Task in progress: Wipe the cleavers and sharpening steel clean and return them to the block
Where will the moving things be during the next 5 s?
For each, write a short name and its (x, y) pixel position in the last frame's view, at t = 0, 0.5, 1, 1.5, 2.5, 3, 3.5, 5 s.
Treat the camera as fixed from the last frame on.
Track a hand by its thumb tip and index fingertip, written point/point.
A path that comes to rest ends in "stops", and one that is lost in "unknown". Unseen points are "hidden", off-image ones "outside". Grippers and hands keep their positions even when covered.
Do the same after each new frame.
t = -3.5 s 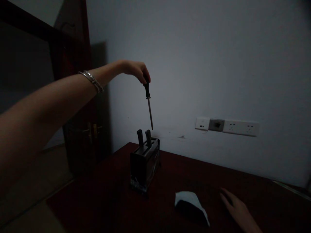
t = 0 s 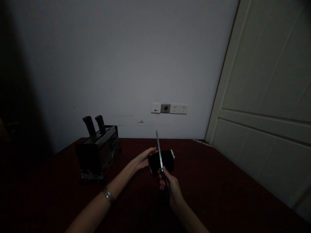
black-handled sharpening steel: (161, 164) (162, 163) (163, 165) (163, 164) (159, 171) (157, 169) (161, 167) (160, 167)
black and pale grey cloth: (162, 161) (166, 165) (166, 167) (164, 167) (154, 142) (150, 134) (157, 164) (160, 169)
left hand: (156, 150)/(158, 154) (157, 167)/(164, 164) (164, 168)/(162, 167) (167, 164)/(165, 165) (155, 141)/(155, 139) (150, 134)/(149, 132) (156, 160)/(158, 158) (165, 165)/(163, 165)
right hand: (163, 167)/(159, 173) (164, 167)/(161, 172) (164, 168)/(161, 175) (164, 168)/(161, 178) (159, 170)/(156, 178) (159, 171)/(155, 180) (162, 170)/(159, 179) (162, 172)/(159, 184)

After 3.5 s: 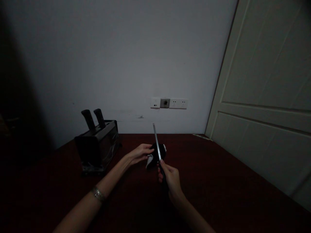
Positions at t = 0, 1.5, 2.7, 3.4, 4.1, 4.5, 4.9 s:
black and pale grey cloth: (156, 155) (160, 160) hidden (147, 155) (160, 161) stops
left hand: (155, 151)/(157, 150) (164, 156)/(163, 156) unknown
right hand: (161, 160)/(158, 169) (161, 162)/(159, 174) (158, 162)/(156, 172) (164, 160)/(163, 167) (161, 163)/(162, 166) (160, 163)/(162, 166) (159, 167)/(162, 168)

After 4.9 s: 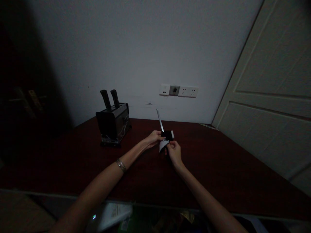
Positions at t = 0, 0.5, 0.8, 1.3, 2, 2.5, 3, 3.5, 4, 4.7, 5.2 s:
black-handled sharpening steel: (163, 133) (166, 130) (168, 130) (166, 133) (171, 132) (166, 129) (165, 130) (165, 132) (165, 135) (164, 134) (164, 132)
black and pale grey cloth: (166, 139) (168, 136) (169, 133) (164, 119) (158, 119) (169, 138) (167, 139) (165, 133) (159, 121) (156, 111) (156, 131)
left hand: (168, 140)/(167, 138) (168, 135)/(170, 133) (169, 130)/(170, 129) (163, 116)/(163, 116) (158, 115)/(158, 114) (167, 137)/(168, 135) (168, 138)/(168, 136) (165, 132)/(165, 130) (158, 112)/(159, 113) (155, 109)/(155, 108) (156, 129)/(157, 126)
right hand: (166, 142)/(169, 143) (169, 139)/(170, 141) (170, 137)/(172, 141) (168, 138)/(169, 142) (172, 136)/(173, 140) (169, 139)/(170, 141) (169, 140)/(169, 143) (168, 139)/(170, 144) (167, 140)/(168, 144) stops

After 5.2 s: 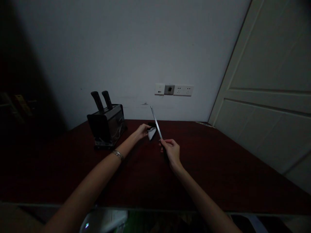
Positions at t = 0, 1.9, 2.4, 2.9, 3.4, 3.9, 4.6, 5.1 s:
black-handled sharpening steel: (159, 133) (157, 134) (160, 135) (160, 136) (162, 124) stops
black and pale grey cloth: (152, 132) hidden (152, 131) (149, 130) (146, 130) (156, 132) (159, 133) (158, 135)
right hand: (161, 139)/(164, 142) (161, 141)/(162, 145) (163, 139)/(162, 144) (160, 142)/(161, 143) (161, 135)/(160, 134) (162, 135)/(160, 136) (162, 135)/(161, 133) (163, 135)/(162, 138)

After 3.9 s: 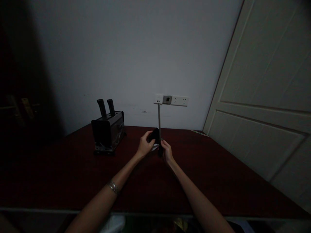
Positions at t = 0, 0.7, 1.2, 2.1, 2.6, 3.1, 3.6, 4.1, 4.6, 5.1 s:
black and pale grey cloth: (155, 138) (158, 139) (157, 141) (156, 142) (157, 143) (158, 143) (155, 147) (147, 140) (152, 139) (155, 141)
left hand: (153, 139)/(154, 133) (159, 143)/(161, 139) (157, 141)/(160, 139) (158, 142)/(160, 139) (158, 141)/(161, 141) (158, 140)/(161, 141) (156, 138)/(158, 140) (144, 131)/(146, 130) (152, 135)/(155, 134) (154, 138)/(158, 138)

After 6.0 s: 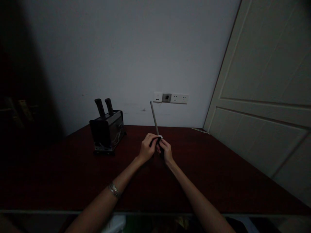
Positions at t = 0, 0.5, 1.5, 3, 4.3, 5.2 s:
black and pale grey cloth: (157, 141) (152, 142) (149, 143) (154, 139) (157, 140) (148, 138)
left hand: (157, 140)/(160, 138) (150, 134)/(152, 133) (147, 134)/(151, 136) (154, 136)/(156, 135) (157, 138)/(159, 138) (149, 133)/(150, 132)

